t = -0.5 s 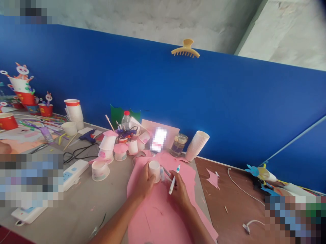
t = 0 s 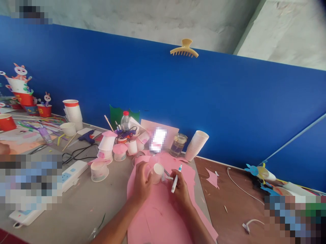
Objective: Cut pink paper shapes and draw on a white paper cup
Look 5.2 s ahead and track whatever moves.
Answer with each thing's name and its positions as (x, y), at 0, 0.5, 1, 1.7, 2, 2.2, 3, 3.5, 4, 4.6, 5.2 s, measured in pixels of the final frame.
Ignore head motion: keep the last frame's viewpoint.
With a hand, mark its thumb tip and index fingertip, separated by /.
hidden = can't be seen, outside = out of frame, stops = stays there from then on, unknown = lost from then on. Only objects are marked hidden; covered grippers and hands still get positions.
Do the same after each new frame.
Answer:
white marker with teal band: (176, 180) (177, 181) (185, 177) (184, 180) (182, 180) (182, 180) (180, 181) (181, 183) (181, 183) (180, 178) (179, 174)
left hand: (151, 171)/(150, 165) (166, 185)/(165, 186) (167, 181)/(167, 185) (168, 182)/(169, 186) (168, 182)/(169, 187) (168, 181)/(168, 188) (167, 184)/(167, 192) (165, 185)/(164, 193) (165, 185)/(165, 192) (162, 182)/(165, 180) (156, 178)/(152, 164)
right hand: (169, 181)/(171, 171) (169, 179)/(171, 173) (188, 171)/(178, 172) (184, 172)/(178, 181) (182, 173)/(176, 181) (179, 174)/(174, 181) (176, 174)/(174, 183) (175, 176)/(173, 186) (175, 176)/(174, 186) unknown

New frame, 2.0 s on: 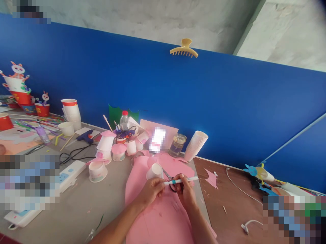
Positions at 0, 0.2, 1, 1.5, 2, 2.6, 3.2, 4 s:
white marker with teal band: (181, 180) (180, 181) (179, 181) (180, 183) (180, 184) (179, 178) (178, 174) (174, 167)
left hand: (166, 182)/(167, 188) (166, 182)/(167, 188) (166, 184)/(166, 192) (164, 185)/(163, 193) (164, 186)/(164, 193) (161, 183)/(164, 180) (155, 178)/(151, 164) (158, 178)/(153, 165)
right hand: (181, 173)/(175, 181) (178, 174)/(173, 181) (175, 175)/(173, 184) (174, 176)/(172, 187) (174, 176)/(172, 187) unknown

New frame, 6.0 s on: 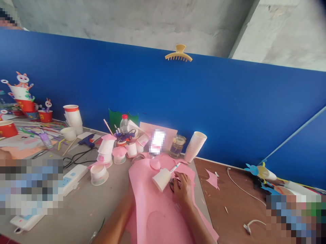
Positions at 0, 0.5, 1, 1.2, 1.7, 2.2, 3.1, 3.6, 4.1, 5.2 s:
white marker with pink tip: hidden hidden hidden (130, 155) (160, 165) (166, 171) (167, 182) (161, 200) (160, 199) (161, 197)
right hand: (177, 178)/(173, 174) (178, 178)/(174, 174) (178, 178)/(174, 175) (178, 178)/(174, 175) (176, 177)/(172, 176) (170, 178)/(170, 174) (167, 180)/(167, 186) unknown

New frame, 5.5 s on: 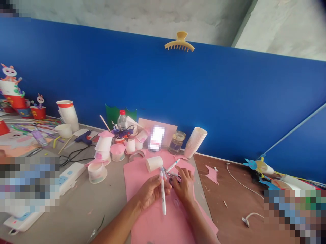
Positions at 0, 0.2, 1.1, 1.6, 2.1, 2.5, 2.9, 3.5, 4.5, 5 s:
white paper cup: (154, 163) (154, 163) (154, 164) (159, 168) (159, 170) (157, 171) stops
white marker with pink tip: (163, 192) (161, 184) (172, 178) (172, 176) (173, 177) (171, 182) (173, 185) (177, 197) stops
left hand: (163, 177)/(165, 181) (157, 170)/(160, 173) (150, 165)/(148, 158) (154, 169)/(154, 170) (153, 166)/(156, 171) (153, 166)/(159, 167) (155, 168)/(160, 166) stops
right hand: (176, 176)/(174, 167) (169, 182)/(167, 169) (168, 180)/(162, 171) (167, 179)/(164, 169) (167, 181)/(164, 171) (165, 186)/(162, 176) (170, 189)/(169, 178) (169, 186)/(165, 184) stops

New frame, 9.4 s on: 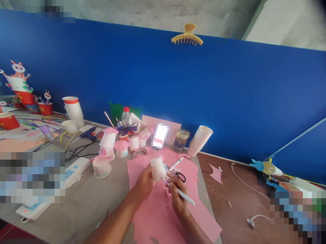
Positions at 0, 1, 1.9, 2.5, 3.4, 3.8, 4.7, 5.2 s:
white marker with pink tip: (181, 193) (183, 190) (185, 188) (186, 187) (185, 187) (185, 188) (185, 185) (186, 184)
right hand: (172, 181)/(168, 185) (175, 179)/(171, 181) (178, 177)/(172, 180) (181, 177)/(174, 181) (178, 177)/(172, 180) (178, 178)/(172, 183) (178, 175)/(174, 180) (182, 174)/(177, 181)

